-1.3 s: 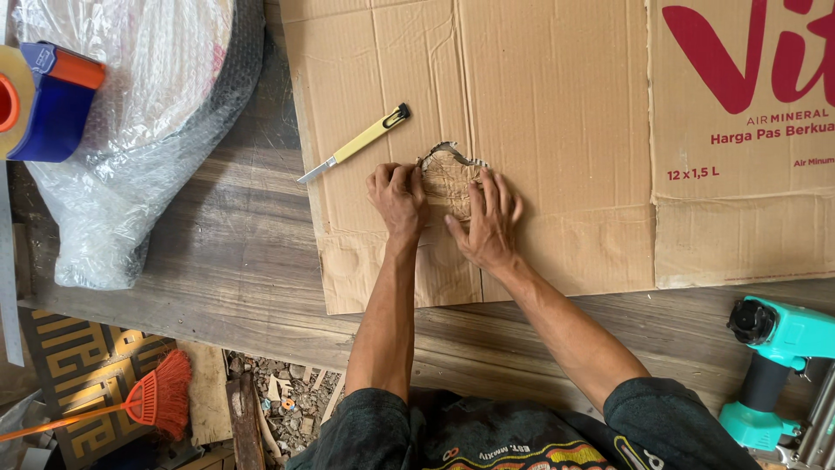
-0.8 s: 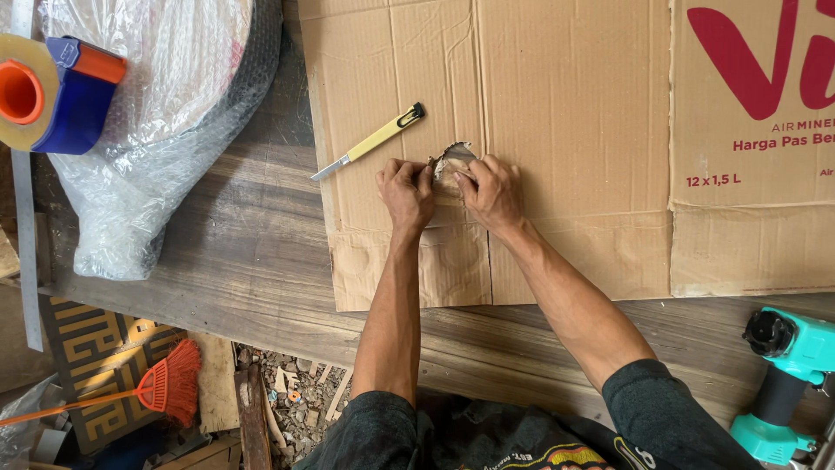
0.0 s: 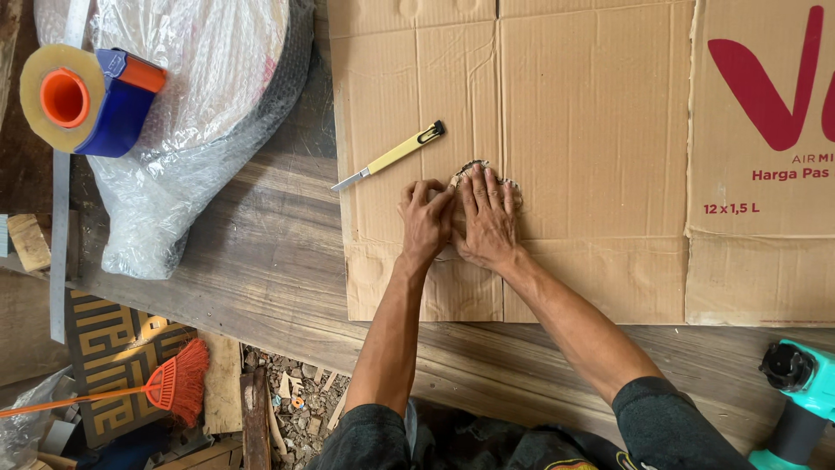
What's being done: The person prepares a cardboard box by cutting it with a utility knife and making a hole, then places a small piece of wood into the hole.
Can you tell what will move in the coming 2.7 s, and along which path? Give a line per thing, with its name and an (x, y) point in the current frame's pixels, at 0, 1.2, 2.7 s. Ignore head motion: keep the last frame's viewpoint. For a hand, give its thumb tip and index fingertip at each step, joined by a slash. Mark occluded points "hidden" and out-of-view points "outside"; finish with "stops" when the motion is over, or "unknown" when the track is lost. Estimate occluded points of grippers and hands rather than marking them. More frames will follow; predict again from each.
small torn cardboard piece: (480, 192) hidden (424, 215)
left hand: (455, 199)/(457, 189) (465, 202)/(454, 167) (151, 163)/(94, 136)
right hand: (451, 229)/(463, 181) (468, 238)/(457, 165) (218, 205)/(233, 167)

